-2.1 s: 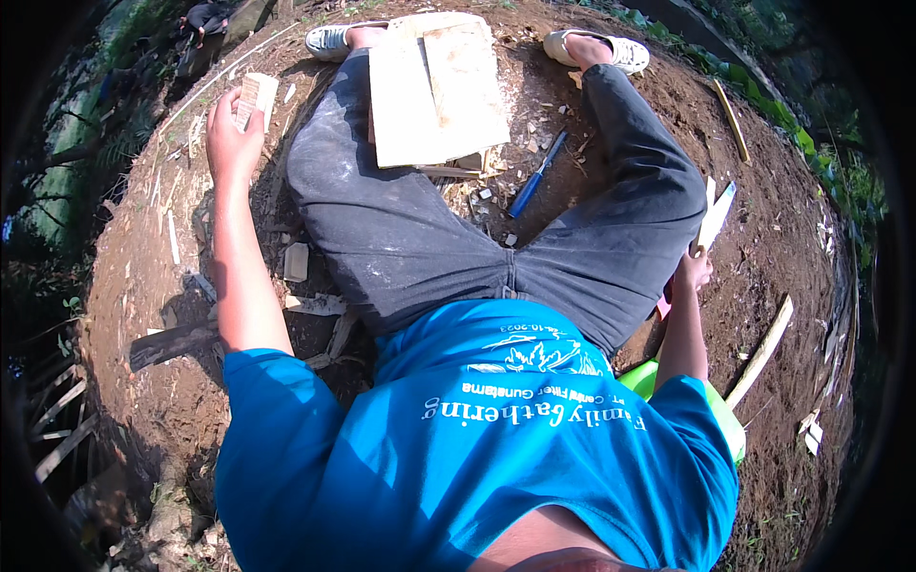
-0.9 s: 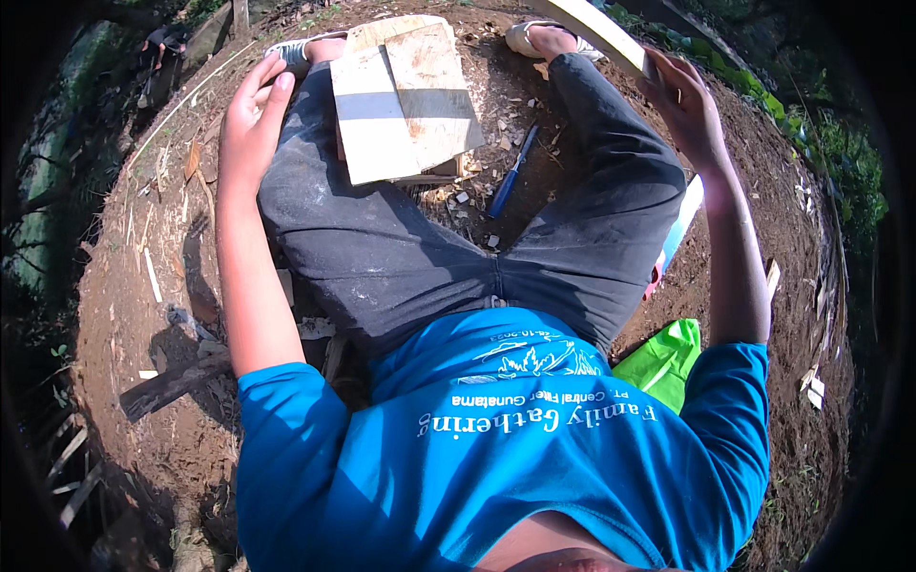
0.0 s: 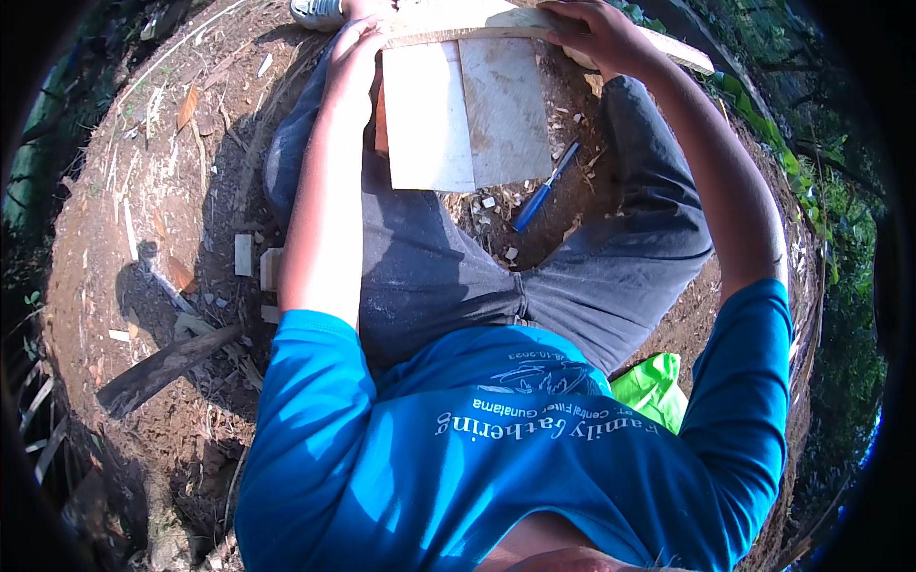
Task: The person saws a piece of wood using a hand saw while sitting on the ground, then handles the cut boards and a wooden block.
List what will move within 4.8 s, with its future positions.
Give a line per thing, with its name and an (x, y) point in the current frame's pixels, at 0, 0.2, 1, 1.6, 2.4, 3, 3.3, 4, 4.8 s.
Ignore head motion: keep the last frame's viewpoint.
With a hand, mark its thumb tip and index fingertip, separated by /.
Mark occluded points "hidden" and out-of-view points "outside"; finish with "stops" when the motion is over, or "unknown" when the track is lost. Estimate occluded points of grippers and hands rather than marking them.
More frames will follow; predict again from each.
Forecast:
long wooden strip: (532, 23) (529, 19) (528, 22) (532, 18) (525, 17) (526, 14) (553, 21) (524, 12) (538, 15)
left hand: (382, 28)/(384, 17) (376, 33)/(389, 27) (376, 31)/(388, 27) (380, 30)/(382, 27) (384, 28)/(384, 19) (375, 33)/(375, 14) (370, 29)/(387, 1) (379, 23)/outside (455, 29)/(456, 4)
right hand: (553, 28)/(544, 5) (551, 29)/(546, 1) (541, 23)/(539, 3) (540, 21)/(536, 2) (533, 24)/(529, 6) (509, 15)/outside (544, 47)/(540, 40) (555, 9)/(564, 10) (566, 6)/(565, 13)

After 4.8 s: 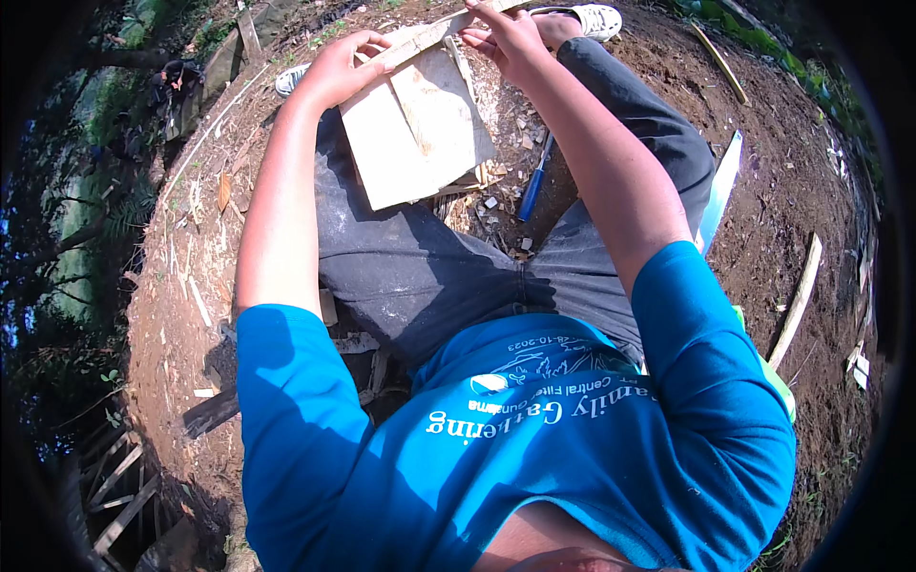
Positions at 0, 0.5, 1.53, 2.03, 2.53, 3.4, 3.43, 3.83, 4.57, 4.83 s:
long wooden strip: (452, 23) (449, 23) (404, 38) (421, 18) (377, 54) (387, 36) (399, 27) (404, 25) (810, 269) (786, 259)
left hand: (389, 68)/(382, 46) (386, 42)/(385, 39) (350, 35)/(359, 38) (388, 26)/(377, 39) (404, 26)/(391, 46) (402, 24)/(389, 41) (402, 23)/(390, 40) (388, 18)/(359, 10) (403, 158)/(351, 138) (396, 160)/(340, 152)
right hand: (470, 3)/(480, 8) outside/(474, 12) outside/(494, 4) (491, 2)/(482, 13) outside outside/(491, 12) outside/(491, 13) outside/(484, 4) (829, 260)/(833, 259) (774, 248)/(788, 253)

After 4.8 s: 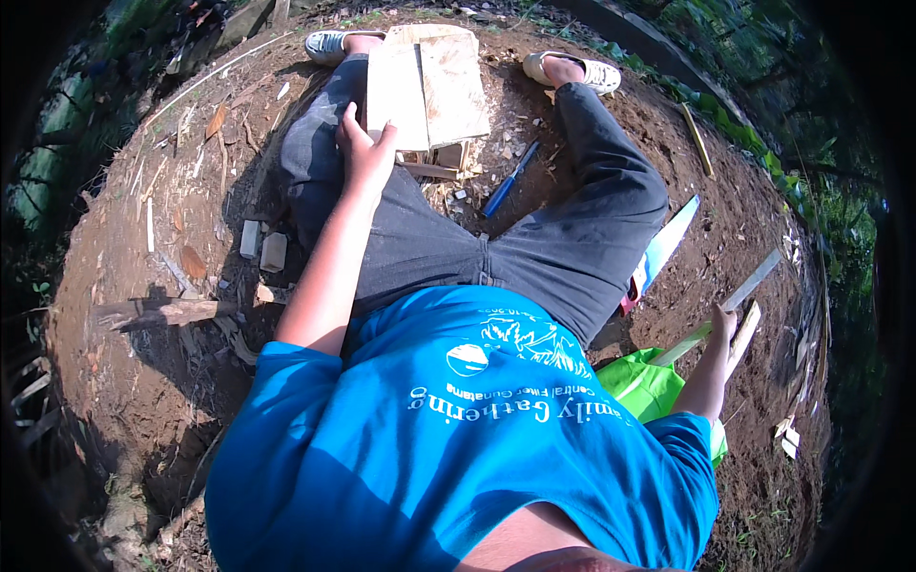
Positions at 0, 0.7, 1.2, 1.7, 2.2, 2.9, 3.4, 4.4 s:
long wooden strip: (723, 310) (685, 279) stops
narrower pale wooden board: (396, 96) (390, 96) (407, 79) (409, 79) (408, 78) (414, 114) (416, 115) (436, 90)
wider stained wooden board: (454, 90) (454, 90) (451, 82) (432, 69) (424, 68) (456, 111) stops
left hand: (395, 125)/(349, 104) (392, 130)/(379, 137) (430, 132)/(402, 120) (423, 136)/(403, 111) (437, 140)/(406, 106) (383, 168)/(419, 133) (411, 182)/(389, 114) (426, 135)/(395, 69)
right hand: (712, 302)/(725, 310) (565, 129)/(560, 118) (462, 112)/(479, 97) (427, 98)/(442, 84) (424, 93)/(440, 82) (504, 66)/(496, 81) (481, 78)/(479, 86) (494, 83)/(495, 92)

